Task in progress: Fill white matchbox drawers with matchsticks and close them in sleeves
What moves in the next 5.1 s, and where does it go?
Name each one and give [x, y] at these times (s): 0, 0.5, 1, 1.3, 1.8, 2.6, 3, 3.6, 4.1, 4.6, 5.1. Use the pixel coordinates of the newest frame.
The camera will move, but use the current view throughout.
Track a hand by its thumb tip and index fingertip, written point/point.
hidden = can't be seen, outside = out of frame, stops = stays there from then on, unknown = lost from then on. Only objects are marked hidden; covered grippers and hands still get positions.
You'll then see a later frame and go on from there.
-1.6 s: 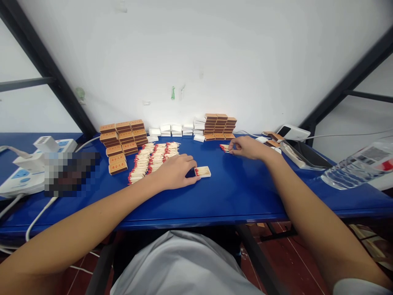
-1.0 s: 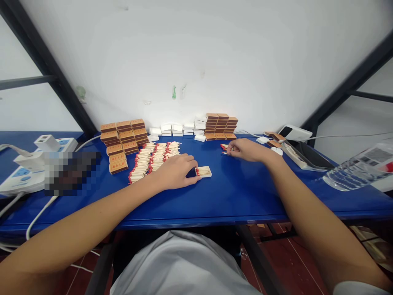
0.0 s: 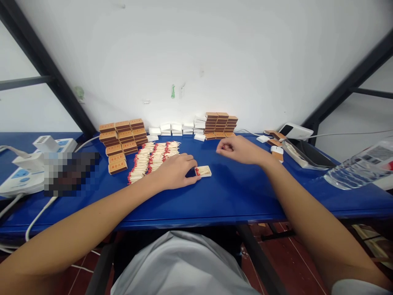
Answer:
red-tipped matchstick: hidden hidden hidden hidden [229, 151] [203, 169] hidden hidden hidden hidden hidden
red-tipped matchstick: hidden hidden hidden hidden hidden hidden hidden [228, 150] [203, 167] hidden hidden
right hand: [218, 152]/[220, 156] [229, 151]/[231, 152] [227, 154]/[229, 155] [226, 155]/[230, 154] [227, 155]/[231, 157] [204, 171]/[207, 172] [227, 149]/[229, 152] [229, 152]/[231, 154] [206, 167]/[208, 169] [213, 156]/[215, 159] [230, 151]/[230, 153]

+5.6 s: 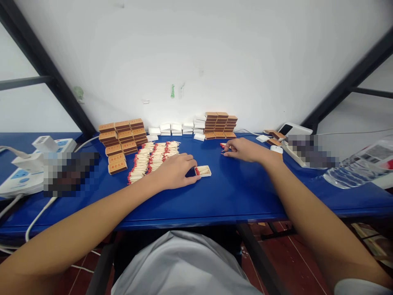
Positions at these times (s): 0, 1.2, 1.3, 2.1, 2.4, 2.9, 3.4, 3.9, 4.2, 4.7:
red-tipped matchstick: [226, 152] [203, 169] [203, 169] hidden hidden hidden hidden hidden hidden hidden
red-tipped matchstick: hidden hidden hidden hidden hidden [228, 148] [208, 158] [201, 167] [203, 168] hidden
right hand: [224, 154]/[227, 154] [205, 172]/[208, 174] [206, 173]/[208, 175] [229, 149]/[229, 150] [228, 148]/[230, 150] [227, 149]/[228, 150] [207, 159]/[211, 161] [204, 167]/[205, 169] [208, 167]/[208, 168] [230, 145]/[230, 147]

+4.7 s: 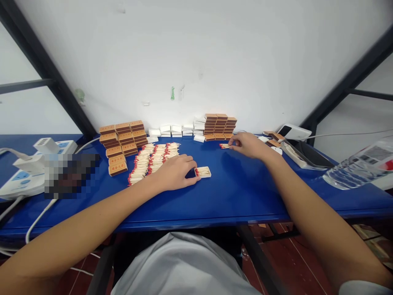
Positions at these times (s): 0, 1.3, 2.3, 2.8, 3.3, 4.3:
red-tipped matchstick: hidden hidden [224, 149] [208, 159] [212, 160] [212, 160]
right hand: [230, 147]/[229, 148] [225, 148]/[229, 150] [221, 150]/[226, 152] [209, 159]/[211, 162] [212, 159]/[215, 159] [208, 144]/[206, 139]

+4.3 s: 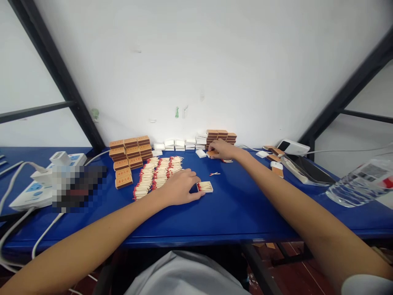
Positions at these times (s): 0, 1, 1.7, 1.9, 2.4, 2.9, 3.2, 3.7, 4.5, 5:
white matchbox drawer: [205, 187] [196, 168] [198, 171] [198, 172] hidden hidden hidden hidden hidden hidden
brown matchbox sleeve: [212, 154] [210, 166] [212, 167] [211, 169] [204, 177] [201, 172] [164, 146] [151, 146] [130, 145] [132, 147]
left hand: [204, 192]/[198, 187] [195, 175]/[191, 170] [197, 178]/[196, 169] [198, 181]/[198, 171] [205, 189]/[202, 168] [198, 178]/[197, 167] [162, 153]/[158, 147] unknown
right hand: [211, 158]/[209, 153] [206, 173]/[203, 165] [204, 174]/[199, 166] [203, 176]/[197, 168] [202, 158]/[189, 160] [205, 155]/[193, 156] [205, 160]/[198, 153] [204, 162]/[198, 159] [206, 162]/[204, 164] [218, 162]/[218, 165]

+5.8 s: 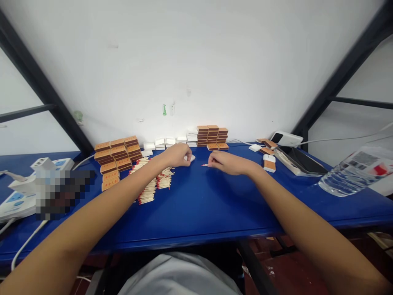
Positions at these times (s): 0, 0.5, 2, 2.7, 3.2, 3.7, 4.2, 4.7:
white matchbox drawer: [190, 158] [193, 181] [190, 182] stops
red-tipped matchstick: [208, 166] [200, 169] [195, 180] hidden hidden hidden hidden hidden
left hand: [187, 163]/[188, 163] [189, 182]/[197, 172] [191, 186]/[189, 180] stops
right hand: [209, 164]/[211, 167] [203, 167]/[206, 170] [199, 179]/[198, 183] [220, 158]/[222, 160] stops

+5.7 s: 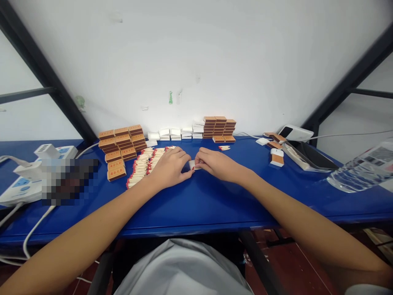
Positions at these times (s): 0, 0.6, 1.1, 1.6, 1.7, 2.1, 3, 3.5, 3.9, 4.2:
red-tipped matchstick: hidden hidden hidden hidden hidden [225, 149] [216, 151] [199, 168] hidden hidden
right hand: [198, 163]/[198, 167] [201, 164]/[201, 168] [201, 166]/[200, 168] [226, 147]/[227, 150] [229, 148]/[229, 150] [227, 149]/[227, 151] [216, 150]/[218, 153] [201, 164]/[202, 167] [209, 155]/[209, 157] [227, 145]/[228, 148]

